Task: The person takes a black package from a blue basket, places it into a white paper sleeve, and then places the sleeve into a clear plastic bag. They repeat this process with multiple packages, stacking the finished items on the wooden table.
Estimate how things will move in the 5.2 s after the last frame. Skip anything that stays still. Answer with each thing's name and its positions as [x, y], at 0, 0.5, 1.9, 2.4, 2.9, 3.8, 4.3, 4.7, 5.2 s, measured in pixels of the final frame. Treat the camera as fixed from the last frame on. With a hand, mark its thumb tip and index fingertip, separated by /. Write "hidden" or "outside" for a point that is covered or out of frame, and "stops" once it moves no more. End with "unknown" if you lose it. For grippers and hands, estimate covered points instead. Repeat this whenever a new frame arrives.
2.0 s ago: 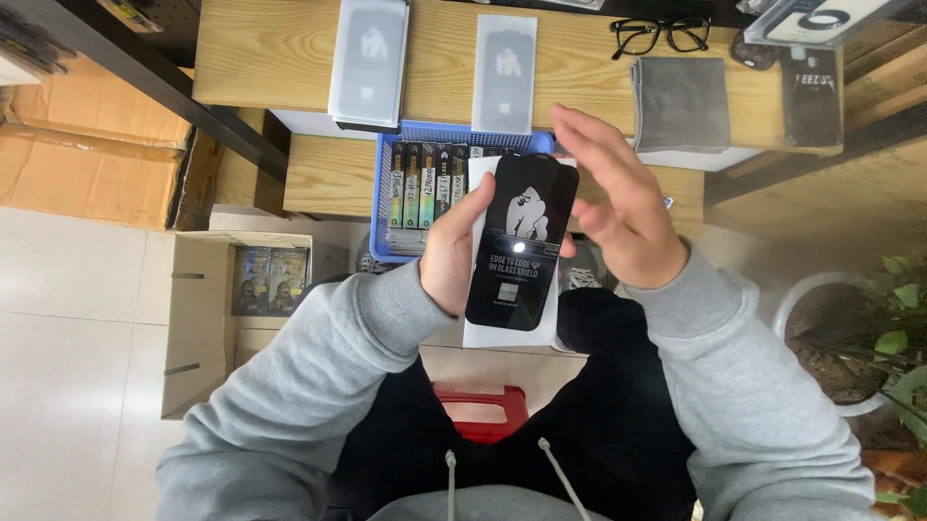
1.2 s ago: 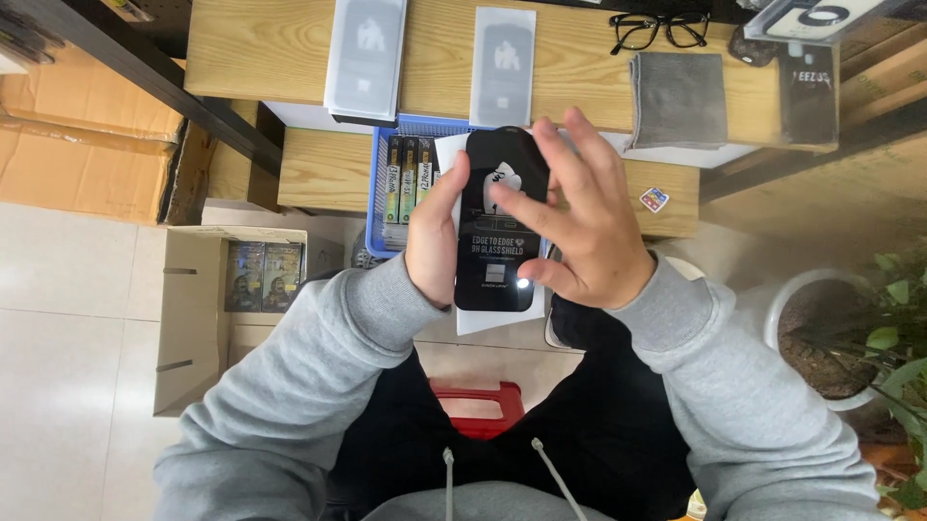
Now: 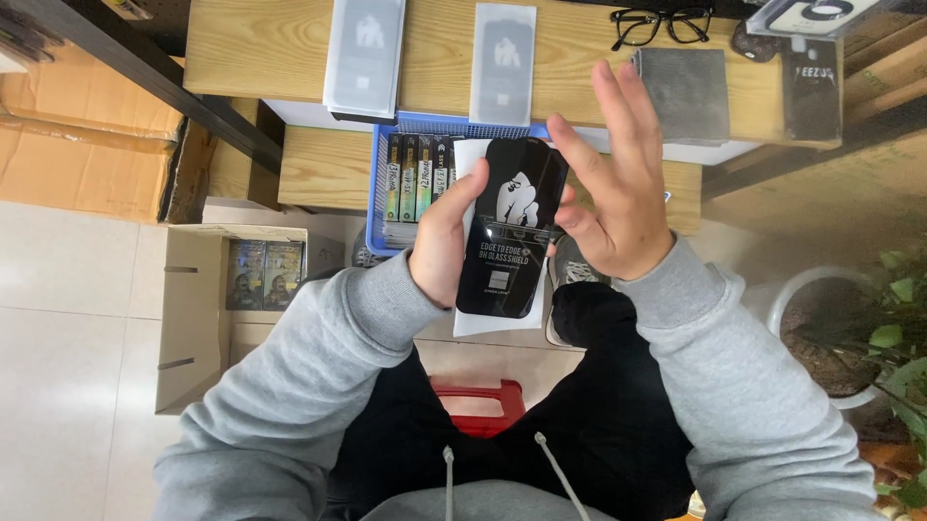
black glass screen protector: [511, 229] [487, 204] [495, 218] [518, 243] [515, 223] [456, 167] [429, 150] [496, 208] [479, 217]
white paper sleeve: [500, 239] [477, 220] [487, 233] [502, 251] [500, 237] [461, 197] [437, 185] [486, 229] [485, 242]
left hand: [484, 161]/[551, 169] [440, 137]/[508, 117] [458, 145]/[534, 142] [510, 172]/[559, 187] [487, 159]/[555, 167] [395, 111]/[498, 113] [357, 97]/[404, 54] [433, 139]/[484, 101] [415, 145]/[485, 112]
right hand: [568, 216]/[552, 123] [493, 326]/[441, 246] [500, 305]/[456, 225] [533, 252]/[517, 158] [557, 217]/[552, 117] [552, 283]/[501, 191] [532, 335]/[480, 250] [539, 386]/[490, 315] [577, 400]/[532, 312]

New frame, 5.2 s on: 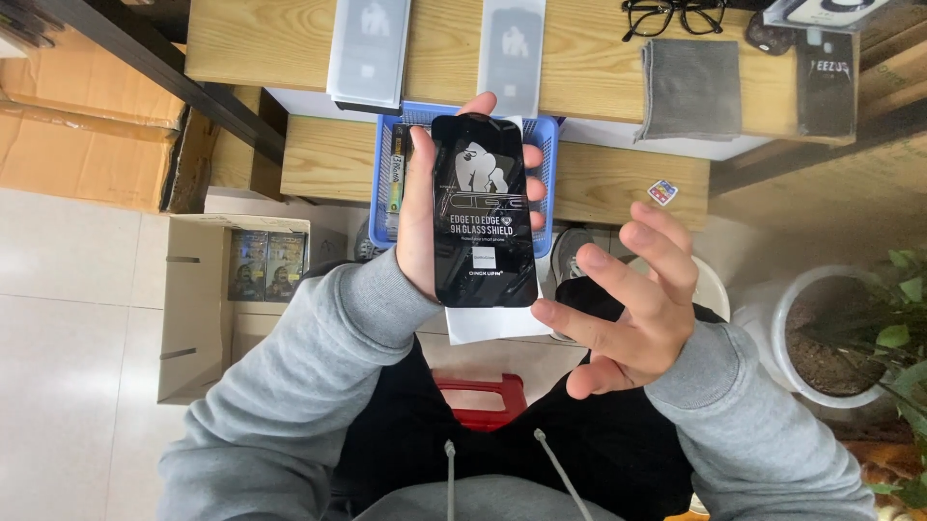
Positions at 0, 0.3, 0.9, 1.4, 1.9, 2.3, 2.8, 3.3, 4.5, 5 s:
black glass screen protector: [484, 210] [494, 211] [525, 236] [552, 261] [557, 225] [612, 205] [618, 214] [614, 211] stops
white paper sleeve: [490, 236] [494, 234] [492, 244] [520, 246] [530, 221] [499, 211] [498, 207] [507, 211] stops
left hand: [419, 136]/[491, 102] [427, 135]/[496, 101] [521, 185]/[536, 138] [580, 269]/[580, 167] [586, 262]/[552, 138] [496, 163]/[524, 145] [488, 153]/[506, 169] [506, 160]/[525, 180] stops
right hand: [582, 398]/[538, 308] [566, 401]/[520, 313] [559, 368]/[503, 291] [605, 280]/[566, 201] [576, 223]/[554, 154] [690, 164]/[568, 178] [702, 181]/[567, 188] [692, 172]/[563, 190] [679, 165]/[569, 180] [678, 160]/[572, 184]

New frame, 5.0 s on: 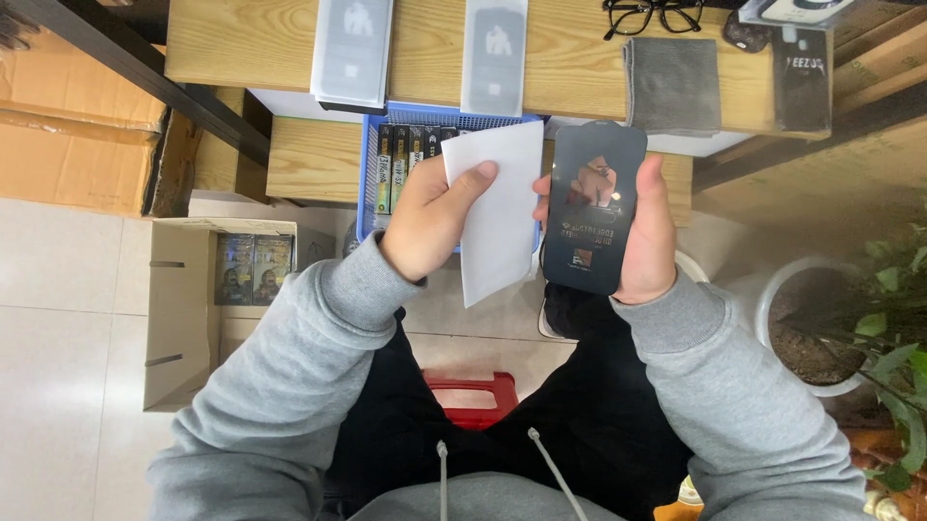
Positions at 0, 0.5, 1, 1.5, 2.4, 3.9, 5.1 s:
black glass screen protector: [592, 207] [595, 207] [622, 193] [642, 166] [548, 163] [481, 156] [530, 201]
white paper sleeve: [495, 208] [497, 204] [510, 192] [512, 196] [541, 173] [481, 154] [530, 197]
left hand: [490, 158]/[506, 179] [492, 161]/[503, 181] [511, 184]/[485, 204] [499, 194]/[515, 180] [560, 129]/[555, 129] [459, 83]/[464, 111] [554, 153]/[533, 169]
right hand: [658, 155]/[556, 181] [664, 165]/[571, 185] [658, 219]/[692, 107] [719, 154]/[730, 99] [558, 139]/[592, 67] [471, 221]/[476, 245] [590, 122]/[574, 155]

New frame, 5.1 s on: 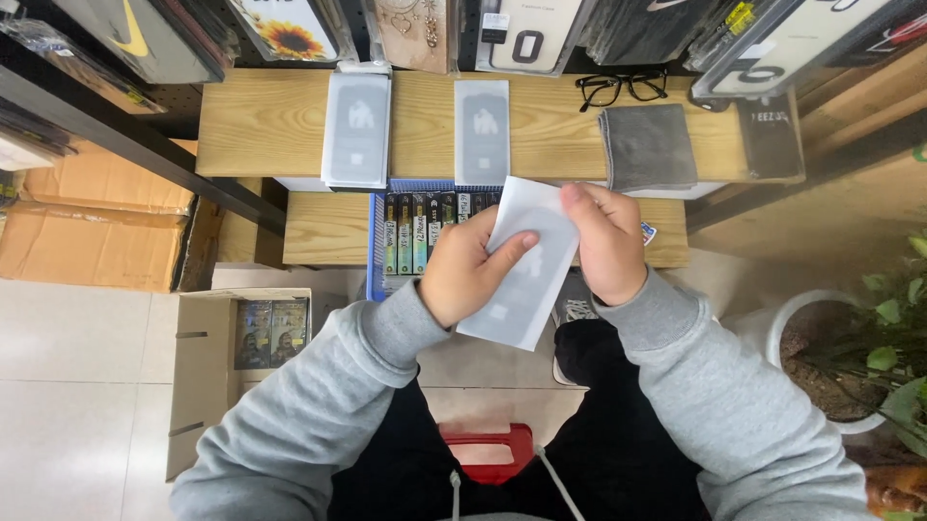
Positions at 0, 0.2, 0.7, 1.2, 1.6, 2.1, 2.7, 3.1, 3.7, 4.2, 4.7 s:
black glass screen protector: [520, 266] [513, 264] [493, 242] [512, 274] [516, 201] [478, 255] [493, 200] [356, 133] stops
white paper sleeve: [520, 263] [513, 262] [493, 237] [512, 271] [516, 199] [478, 252] [493, 198] [356, 131] stops
left hand: [536, 226]/[520, 239] [528, 223]/[514, 239] [486, 192]/[487, 210] [530, 237]/[522, 241] [514, 221]/[510, 221] [468, 191]/[472, 212] [483, 205]/[459, 160] [333, 131]/[347, 123] [369, 142]/[348, 127] [471, 207]/[504, 165] [478, 179]/[484, 174]
right hand: [568, 193]/[557, 222] [568, 191]/[557, 206] [487, 257]/[477, 270] [580, 179]/[562, 212] [513, 213]/[504, 242] [473, 273]/[482, 302] [504, 227]/[499, 244] [487, 281]/[480, 278] [489, 284]/[481, 276] [506, 268]/[504, 258] [511, 261]/[508, 251]

